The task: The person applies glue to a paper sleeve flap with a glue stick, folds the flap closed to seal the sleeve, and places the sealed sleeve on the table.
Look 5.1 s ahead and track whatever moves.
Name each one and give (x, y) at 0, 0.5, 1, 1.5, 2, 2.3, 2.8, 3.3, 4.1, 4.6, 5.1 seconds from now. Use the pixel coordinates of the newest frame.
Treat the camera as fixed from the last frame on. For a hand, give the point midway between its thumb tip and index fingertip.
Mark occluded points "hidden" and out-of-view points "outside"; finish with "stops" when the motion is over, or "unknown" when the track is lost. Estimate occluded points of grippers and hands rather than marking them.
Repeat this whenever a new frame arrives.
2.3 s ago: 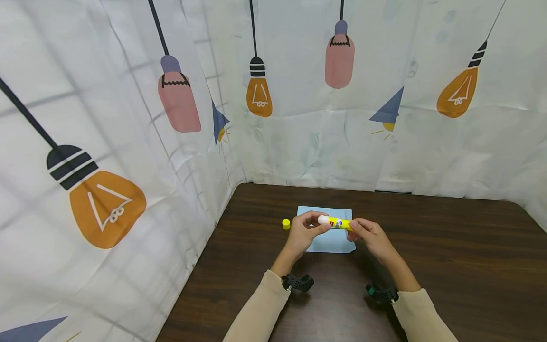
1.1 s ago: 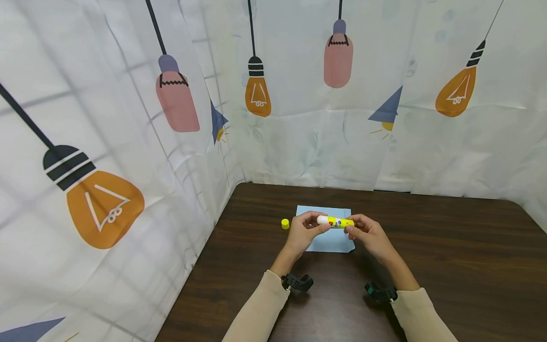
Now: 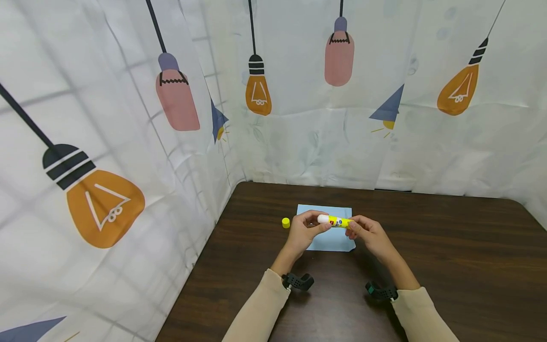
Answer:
yellow glue stick: (336, 221) (336, 222) (337, 222) (336, 223) (337, 223) (339, 222) (339, 221) (339, 221) (344, 221) (352, 220) (357, 222)
left hand: (323, 223) (323, 224) (323, 224) (323, 224) (324, 224) (325, 225) (326, 225) (326, 225) (328, 226) (326, 228) (326, 233)
right hand: (341, 226) (343, 227) (343, 227) (342, 227) (343, 226) (344, 223) (342, 223) (339, 223) (343, 220) (351, 219) (353, 219)

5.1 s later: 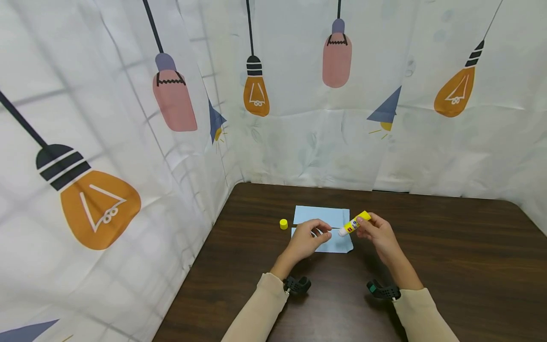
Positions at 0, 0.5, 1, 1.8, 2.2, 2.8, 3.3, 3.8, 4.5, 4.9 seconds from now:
yellow glue stick: (355, 223) (356, 224) (354, 225) (352, 227) (353, 228) (354, 229) (352, 233) (352, 235) (352, 232) (353, 230)
left hand: (324, 235) (323, 240) (320, 244) stops
right hand: (351, 221) (352, 221) (349, 223) (343, 226) (343, 228) (343, 230) (342, 233) (342, 237) (341, 234) (342, 232)

